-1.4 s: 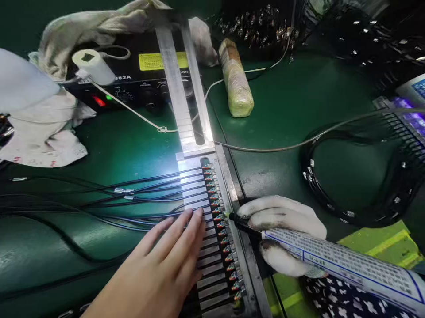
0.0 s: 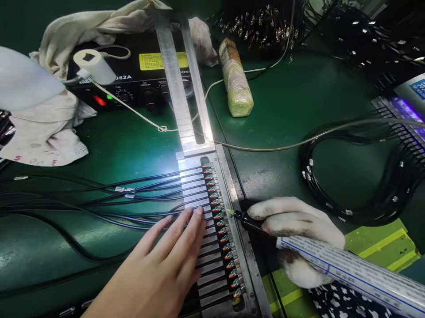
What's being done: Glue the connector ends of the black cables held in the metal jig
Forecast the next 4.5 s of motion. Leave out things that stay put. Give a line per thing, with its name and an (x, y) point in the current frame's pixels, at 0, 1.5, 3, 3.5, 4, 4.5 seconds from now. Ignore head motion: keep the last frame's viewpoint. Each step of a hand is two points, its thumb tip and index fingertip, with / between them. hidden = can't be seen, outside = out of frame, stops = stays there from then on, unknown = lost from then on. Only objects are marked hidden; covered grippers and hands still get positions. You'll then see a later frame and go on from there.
glue dispenser syringe with white and blue label: (344, 265) (337, 270) (347, 291) stops
left hand: (204, 274)/(207, 231) (207, 284)/(211, 239) (216, 302)/(214, 248) (222, 306)/(221, 251) (220, 306)/(224, 259) (220, 305)/(224, 259)
right hand: (274, 262)/(267, 231) (261, 261)/(256, 235) (263, 271)/(259, 245) (263, 271)/(259, 245) (266, 278)/(262, 249) (264, 278)/(261, 248)

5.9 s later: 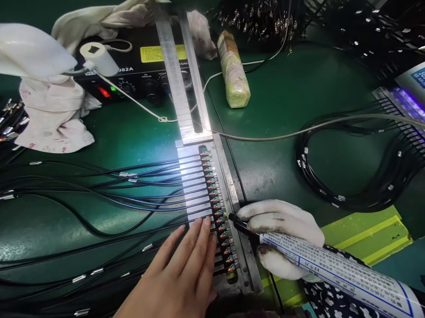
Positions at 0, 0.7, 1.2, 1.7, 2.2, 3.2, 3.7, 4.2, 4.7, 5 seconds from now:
glue dispenser syringe with white and blue label: (327, 264) (330, 267) (326, 262) (327, 264) (342, 287) (338, 282) (336, 280) (333, 277) (336, 282) (337, 284)
left hand: (220, 284)/(217, 233) (215, 280)/(223, 243) (218, 281)/(222, 241) unknown
right hand: (257, 254)/(253, 228) (260, 257)/(256, 233) (257, 253)/(253, 227) (256, 252)/(253, 228) (265, 270)/(260, 242) (267, 269)/(259, 245) (263, 267)/(257, 241) (259, 271)/(256, 237) (263, 271)/(258, 242) (263, 272)/(259, 243)

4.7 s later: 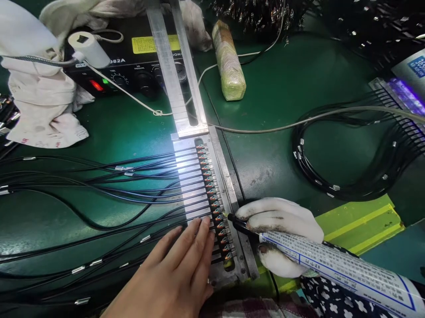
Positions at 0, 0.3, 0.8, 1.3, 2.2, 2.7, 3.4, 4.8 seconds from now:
glue dispenser syringe with white and blue label: (326, 261) (328, 264) (336, 281) (332, 275) (332, 277) (332, 275) (336, 282) (343, 297)
right hand: (257, 255)/(252, 228) (257, 257)/(253, 230) (264, 265)/(255, 242) (262, 257)/(255, 238) (263, 264)/(255, 241) (262, 263)/(255, 238) (264, 269)/(258, 243) (267, 277)/(260, 253)

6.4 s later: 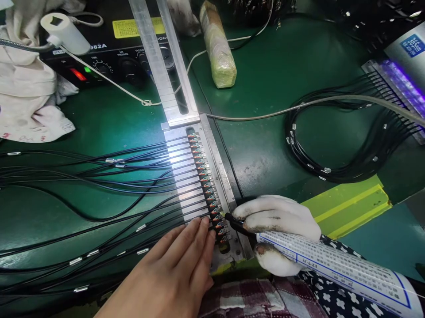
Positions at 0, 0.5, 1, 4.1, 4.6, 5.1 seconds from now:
glue dispenser syringe with white and blue label: (323, 260) (324, 258) (325, 260) (337, 286) (334, 282) (334, 284)
right hand: (256, 248)/(248, 228) (256, 246)/(250, 227) (257, 247)/(249, 226) (261, 268)/(254, 244) (258, 275)/(254, 242) (256, 272)/(253, 241)

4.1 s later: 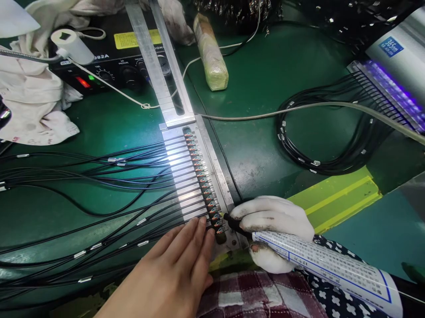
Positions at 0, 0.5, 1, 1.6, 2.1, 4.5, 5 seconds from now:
glue dispenser syringe with white and blue label: (317, 258) (314, 254) (313, 256) (318, 259) (325, 267) (320, 262) (318, 259)
right hand: (252, 250)/(244, 228) (248, 255)/(245, 225) (247, 253)/(244, 225) (251, 252)/(245, 230) (259, 257)/(252, 235) (255, 258)/(247, 234) (251, 257)/(248, 231)

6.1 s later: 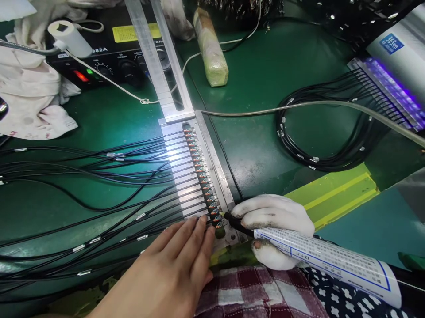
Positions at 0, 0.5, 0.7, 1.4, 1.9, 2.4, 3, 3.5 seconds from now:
glue dispenser syringe with white and blue label: (316, 252) (336, 277) (327, 279) (327, 277) (326, 276) (326, 276) (321, 271) (322, 270)
left hand: (210, 280)/(211, 232) (209, 289)/(214, 243) unknown
right hand: (252, 249)/(246, 226) (261, 266)/(254, 236) (259, 262)/(250, 239) (257, 262)/(250, 241) (258, 263)/(251, 241) (258, 264)/(250, 241) (254, 261)/(249, 236) (254, 258)/(250, 236)

